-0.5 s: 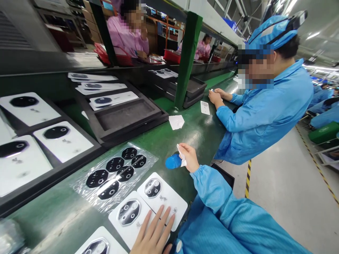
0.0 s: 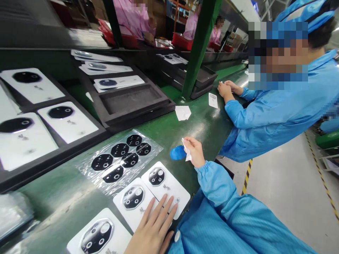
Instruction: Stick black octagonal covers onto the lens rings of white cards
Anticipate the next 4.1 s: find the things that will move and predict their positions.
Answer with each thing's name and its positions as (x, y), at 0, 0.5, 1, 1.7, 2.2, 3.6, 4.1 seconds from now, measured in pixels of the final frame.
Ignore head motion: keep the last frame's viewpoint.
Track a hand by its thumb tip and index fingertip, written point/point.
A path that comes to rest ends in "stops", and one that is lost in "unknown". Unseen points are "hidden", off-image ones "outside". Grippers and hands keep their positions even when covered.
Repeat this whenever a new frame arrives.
white wiping cloth: (187, 150) (186, 152) (186, 152) (185, 152) (185, 152) (157, 182) (157, 192)
right hand: (181, 139)/(178, 137) (178, 141)/(176, 139) (179, 141)/(177, 140) (178, 141)/(176, 140) (178, 141)/(177, 141) (159, 181)/(157, 183) (155, 184)/(158, 187)

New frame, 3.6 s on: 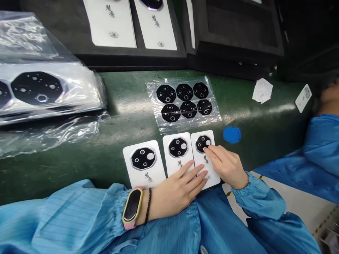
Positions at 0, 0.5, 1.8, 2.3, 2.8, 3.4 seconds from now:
white wiping cloth: (207, 150) (210, 163) hidden hidden hidden (214, 152)
left hand: (201, 194)/(207, 180) (206, 204)/(210, 184) unknown
right hand: (212, 152)/(205, 150) (217, 157)/(208, 156) (208, 150)/(210, 157) (208, 151)/(208, 157) (207, 151)/(208, 156) (218, 154)/(208, 151)

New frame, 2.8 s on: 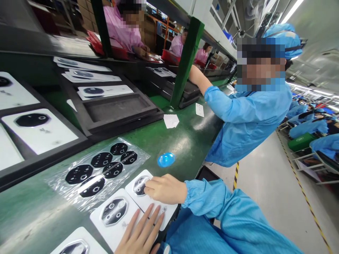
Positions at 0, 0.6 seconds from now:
right hand: (146, 190)/(152, 193) (145, 187)/(141, 191)

